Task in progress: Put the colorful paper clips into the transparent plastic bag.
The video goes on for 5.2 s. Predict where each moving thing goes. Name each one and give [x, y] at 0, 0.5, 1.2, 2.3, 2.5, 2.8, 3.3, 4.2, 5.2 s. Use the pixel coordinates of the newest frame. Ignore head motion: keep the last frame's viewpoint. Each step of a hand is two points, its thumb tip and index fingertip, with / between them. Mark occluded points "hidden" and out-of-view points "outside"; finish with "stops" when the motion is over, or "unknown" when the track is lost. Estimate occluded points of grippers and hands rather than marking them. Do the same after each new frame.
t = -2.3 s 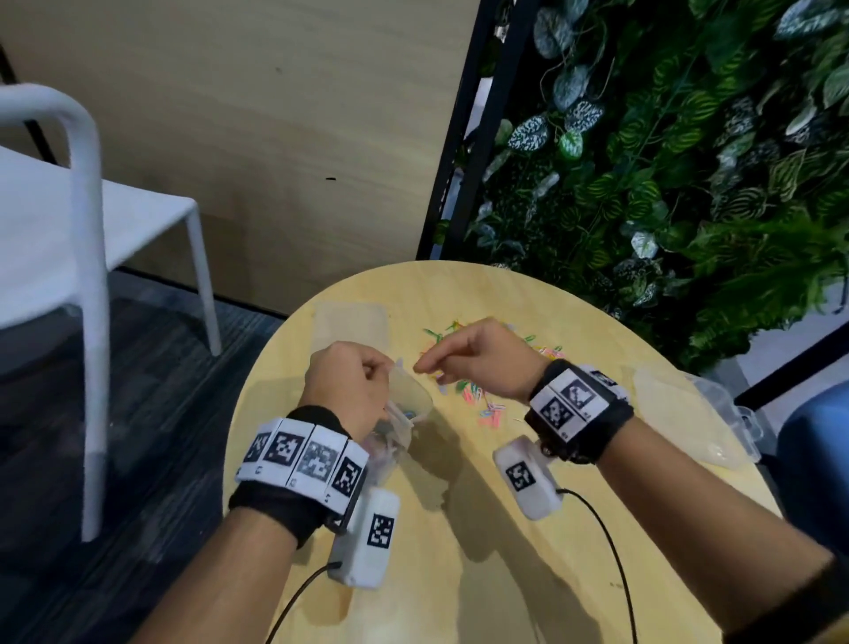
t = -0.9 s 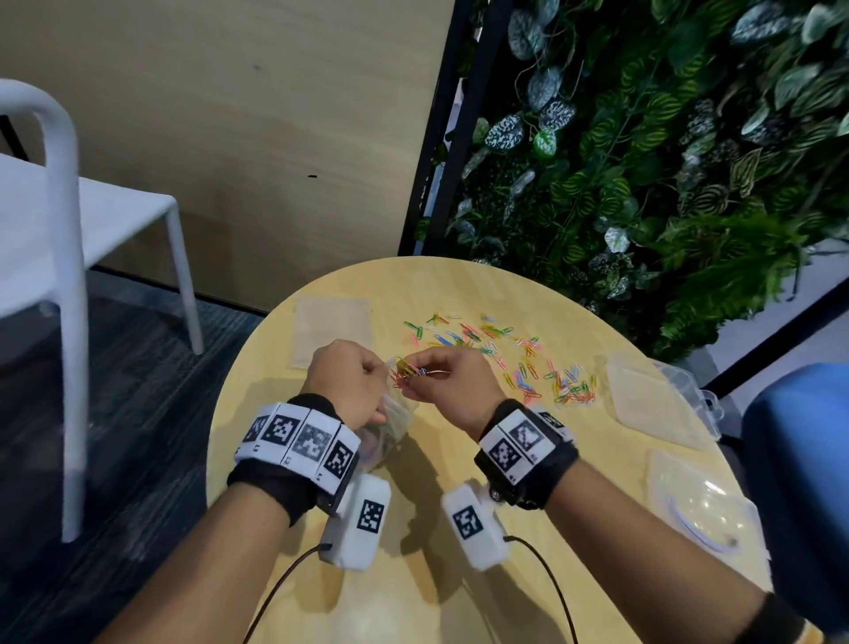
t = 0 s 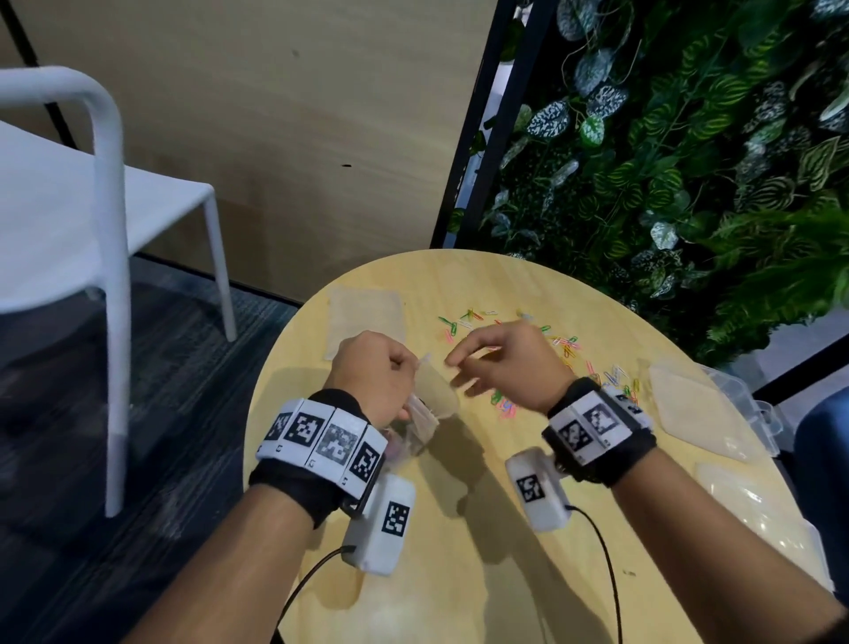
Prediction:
transparent plastic bag: [422, 409] [424, 412] [487, 428] [444, 417] [445, 417] [451, 417] [468, 423] [440, 411] [419, 393]
left hand: [411, 360]/[421, 372] [412, 361]/[421, 379] [475, 375]/[475, 395] [438, 356]/[448, 369] [436, 357]/[448, 367] [445, 361]/[457, 372] [466, 369]/[473, 384] [426, 355]/[435, 375] [407, 340]/[420, 350]
right hand: [464, 361]/[453, 366] [509, 397]/[496, 399] [503, 388]/[501, 387] [496, 435]/[487, 400] [535, 426]/[529, 405] [554, 424]/[546, 430] [565, 359]/[558, 358] [550, 453]/[582, 449] [499, 352]/[493, 357]

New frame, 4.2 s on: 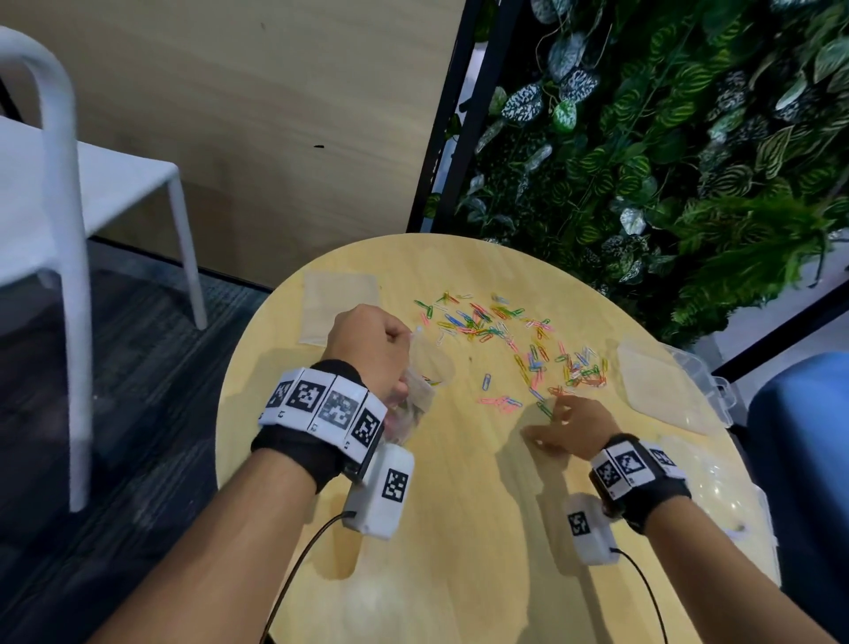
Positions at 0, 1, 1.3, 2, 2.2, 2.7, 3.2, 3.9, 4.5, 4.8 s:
transparent plastic bag: [417, 389] [395, 372] [414, 387] [447, 406] [434, 400] [408, 377] [400, 384] [417, 381] [403, 390] [392, 382]
left hand: [402, 334]/[411, 354] [383, 320]/[396, 330] [408, 338]/[422, 346] [455, 341]/[463, 347] [430, 330]/[439, 333] [400, 317]/[408, 320] [391, 319]/[397, 326] [415, 328]/[425, 335] [405, 321]/[412, 326] [379, 319]/[387, 324]
right hand: [524, 429]/[554, 425] [475, 334]/[469, 338] [499, 340]/[497, 343] [465, 360]/[470, 377] [462, 328]/[453, 339] [431, 291]/[437, 280] [451, 360]/[445, 359] [455, 322]/[448, 321] [416, 338]/[405, 340] [470, 290]/[442, 290]

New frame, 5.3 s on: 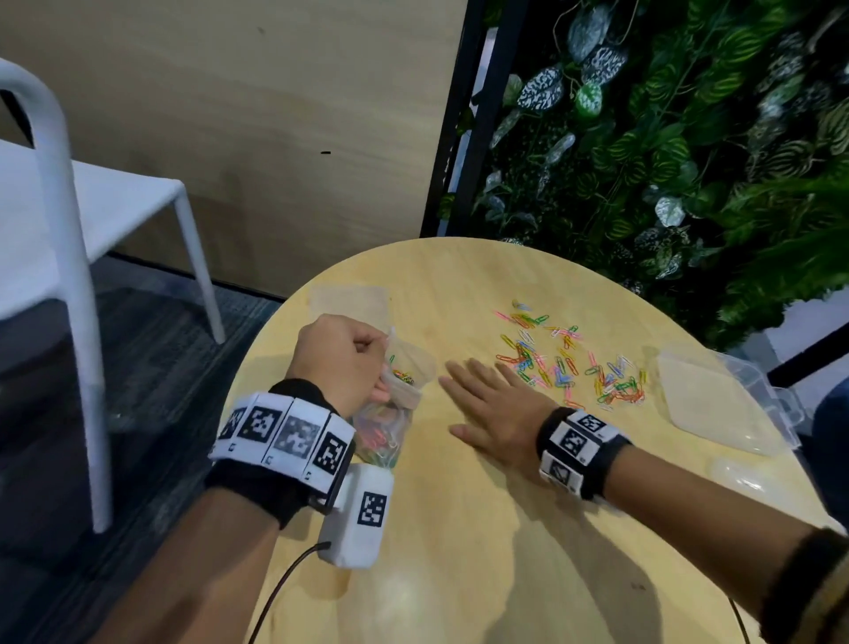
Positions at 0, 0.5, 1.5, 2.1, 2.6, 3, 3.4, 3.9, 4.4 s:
transparent plastic bag: [390, 405] [467, 419] [484, 426] [480, 417] [486, 426] [488, 428] [483, 433] [490, 421] [483, 425]
left hand: [383, 340]/[394, 352] [463, 366]/[478, 382] [483, 376]/[490, 383] [471, 371]/[480, 389] [483, 380]/[491, 391] [471, 381]/[470, 404] [472, 376]/[478, 398] [469, 371]/[480, 393] [466, 368]/[483, 390]
right hand: [457, 427]/[447, 378] [557, 421]/[549, 420] [511, 416]/[507, 399] [605, 401]/[604, 384] [621, 390]/[615, 389] [520, 398]/[512, 395] [498, 411]/[480, 408] [542, 369]/[533, 360] [573, 397]/[578, 384]

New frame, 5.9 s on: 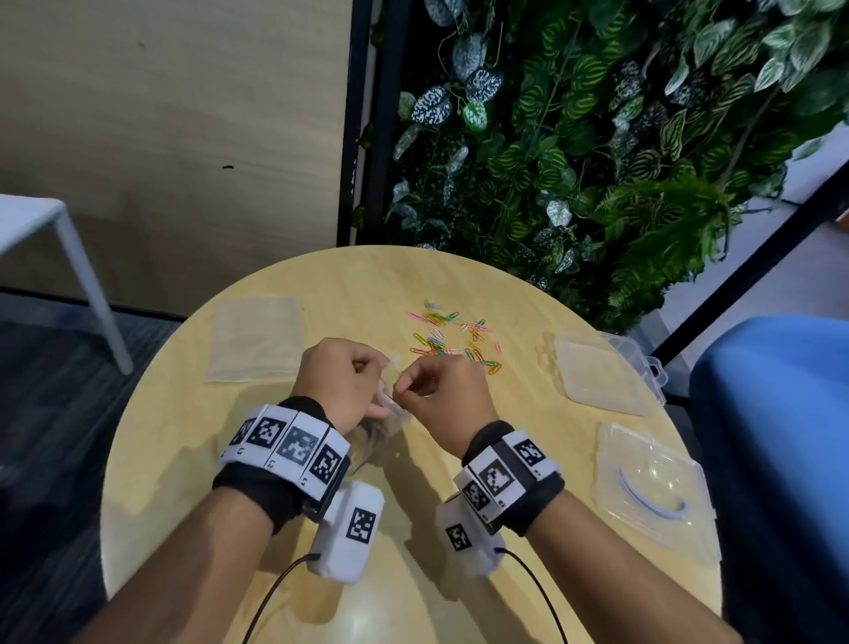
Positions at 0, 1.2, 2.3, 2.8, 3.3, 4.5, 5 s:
transparent plastic bag: [382, 418] [320, 396] [349, 402] [335, 392] [356, 389] [344, 400] [349, 387]
colorful paper clips: [454, 337] [439, 327] [453, 332] [436, 355] [428, 369] [461, 345] [461, 345]
left hand: [375, 362]/[391, 368] [305, 333]/[323, 338] [348, 351]/[358, 358] [326, 339]/[337, 345] [345, 347]/[358, 353] [340, 344]/[352, 354] [331, 345]/[345, 354]
right hand: [410, 390]/[397, 391] [436, 354]/[428, 355] [381, 384]/[353, 389] [439, 318]/[442, 294] [426, 340]/[416, 350] [366, 360]/[348, 365] [454, 332]/[453, 317]

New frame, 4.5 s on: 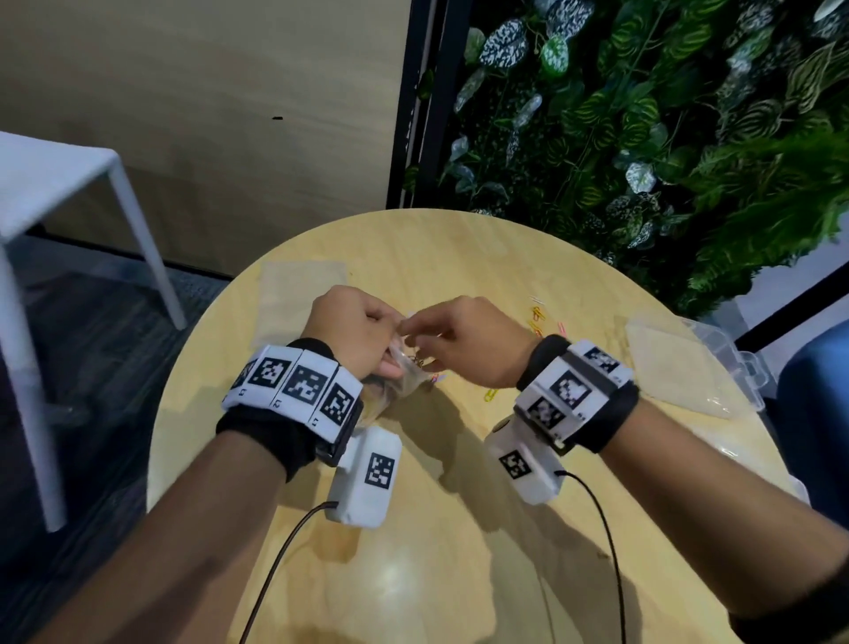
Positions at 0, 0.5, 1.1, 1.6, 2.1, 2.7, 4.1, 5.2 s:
transparent plastic bag: [395, 380] [401, 365] [414, 378] [421, 376] [414, 387] [410, 369] [402, 369] [391, 355]
colorful paper clips: [533, 327] [533, 327] [495, 367] [466, 335] [426, 365] [499, 365] [413, 351] [407, 407]
left hand: [393, 317]/[407, 329] [383, 317]/[399, 328] [403, 335]/[422, 351] [407, 333]/[425, 349] [410, 333]/[424, 343] [398, 320]/[409, 337] [395, 317]/[408, 331] [373, 306]/[387, 324]
right hand: [422, 337]/[401, 341] [514, 309]/[512, 292] [535, 365]/[518, 364] [468, 336]/[454, 330] [423, 364]/[420, 371] [525, 411]/[561, 403] [426, 353]/[420, 340] [450, 346]/[458, 340]

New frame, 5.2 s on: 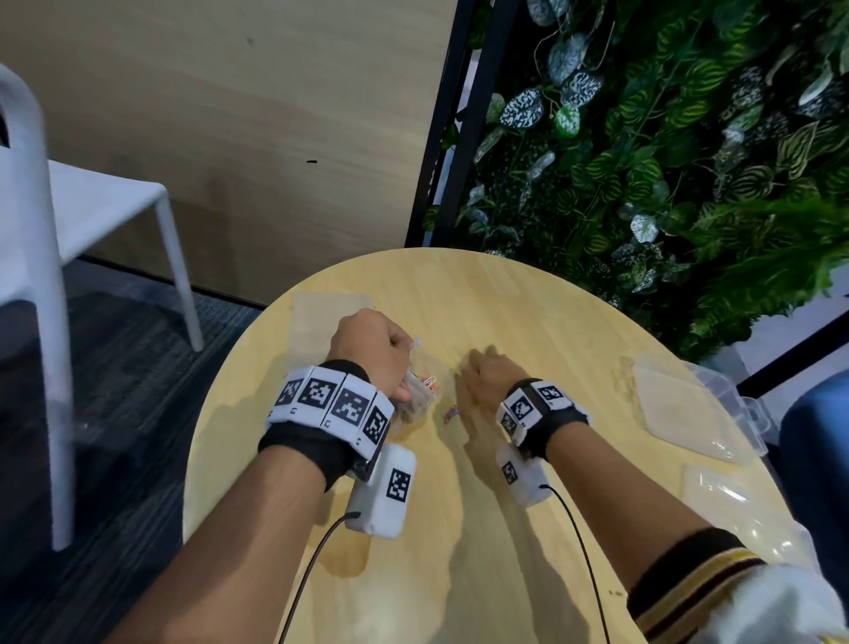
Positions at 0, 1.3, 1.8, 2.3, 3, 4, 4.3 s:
colorful paper clips: [454, 413] [454, 413] [454, 413] [431, 416] [425, 429] [388, 428] [393, 453]
right hand: [467, 379]/[474, 374] [430, 376]/[422, 366] [516, 403]/[509, 389] [488, 449]/[480, 451] [472, 372]/[470, 368] [491, 464]/[477, 437] [501, 486]/[489, 490]

